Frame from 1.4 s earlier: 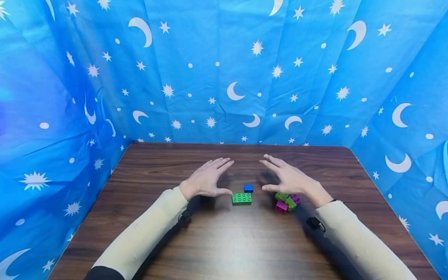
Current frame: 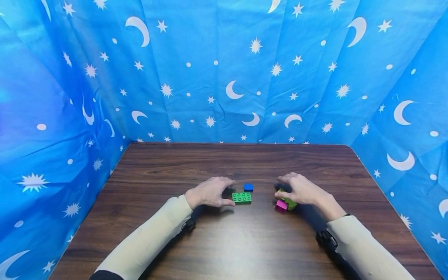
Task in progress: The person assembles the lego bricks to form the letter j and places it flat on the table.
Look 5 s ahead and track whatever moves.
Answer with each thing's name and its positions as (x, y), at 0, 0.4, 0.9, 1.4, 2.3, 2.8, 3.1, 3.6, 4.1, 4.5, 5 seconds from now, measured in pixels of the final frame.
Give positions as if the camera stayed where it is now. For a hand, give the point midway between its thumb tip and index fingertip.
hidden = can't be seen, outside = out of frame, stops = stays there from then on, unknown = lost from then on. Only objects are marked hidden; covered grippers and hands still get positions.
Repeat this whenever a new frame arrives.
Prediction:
lime green square brick: (281, 192) (281, 192) (281, 192) (281, 193) (280, 193) (279, 192) (277, 191) (271, 189) (264, 190) (259, 190) (255, 193)
right hand: (279, 187) (281, 191) (282, 193) (281, 194) (281, 195) (280, 193) (277, 191) (272, 189) (264, 189) (259, 191) (255, 193)

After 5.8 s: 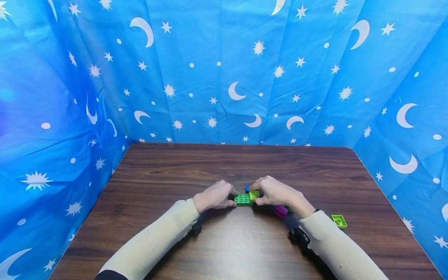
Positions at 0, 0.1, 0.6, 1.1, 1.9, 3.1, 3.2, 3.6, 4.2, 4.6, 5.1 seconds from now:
left hand: (241, 199) (241, 199) (241, 199) (241, 199) (240, 199) (216, 193) (215, 193) (213, 195) (212, 197) (213, 197) (216, 195)

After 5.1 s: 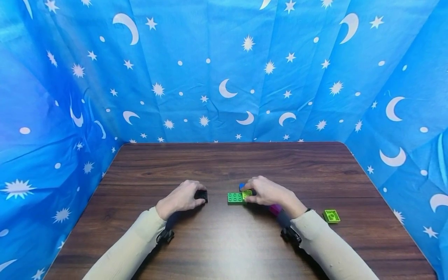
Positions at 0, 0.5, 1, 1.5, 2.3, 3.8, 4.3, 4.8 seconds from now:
black square brick: (202, 195) (208, 194) (215, 193) (220, 193) (223, 193) (226, 193) stops
left hand: (210, 195) (215, 193) (222, 193) (228, 192) (231, 193) (234, 194) stops

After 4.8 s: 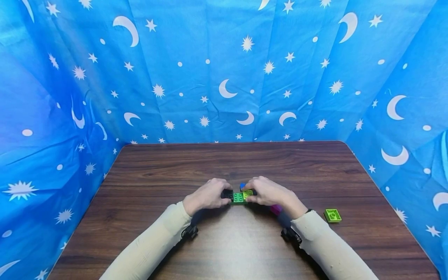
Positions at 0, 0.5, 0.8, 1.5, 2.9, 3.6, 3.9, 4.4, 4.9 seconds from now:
right hand: (247, 196) (246, 195) (247, 195) (246, 196) (264, 187) (280, 187) (287, 187) (293, 191) (292, 195)

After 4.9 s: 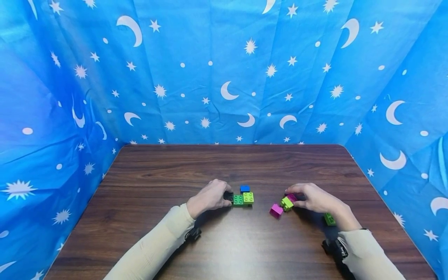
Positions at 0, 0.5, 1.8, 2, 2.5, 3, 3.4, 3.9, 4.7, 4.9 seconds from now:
pink square brick: (292, 198) (293, 198) (292, 196) (291, 195) (289, 192) (285, 191) (281, 191) (273, 189) (261, 191) (259, 192)
right hand: (292, 198) (292, 199) (293, 196) (293, 194) (291, 192) (287, 192) (281, 191) (274, 190) (262, 192) (259, 193)

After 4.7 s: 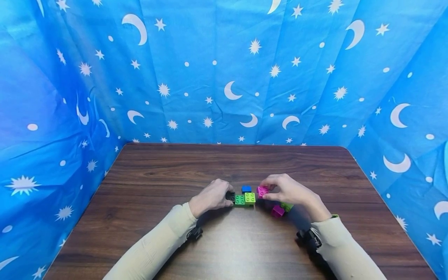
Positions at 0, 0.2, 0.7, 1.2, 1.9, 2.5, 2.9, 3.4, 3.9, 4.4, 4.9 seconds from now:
pink square brick: (262, 191) (260, 192) (255, 193) (252, 193) stops
right hand: (263, 193) (261, 193) (256, 194) stops

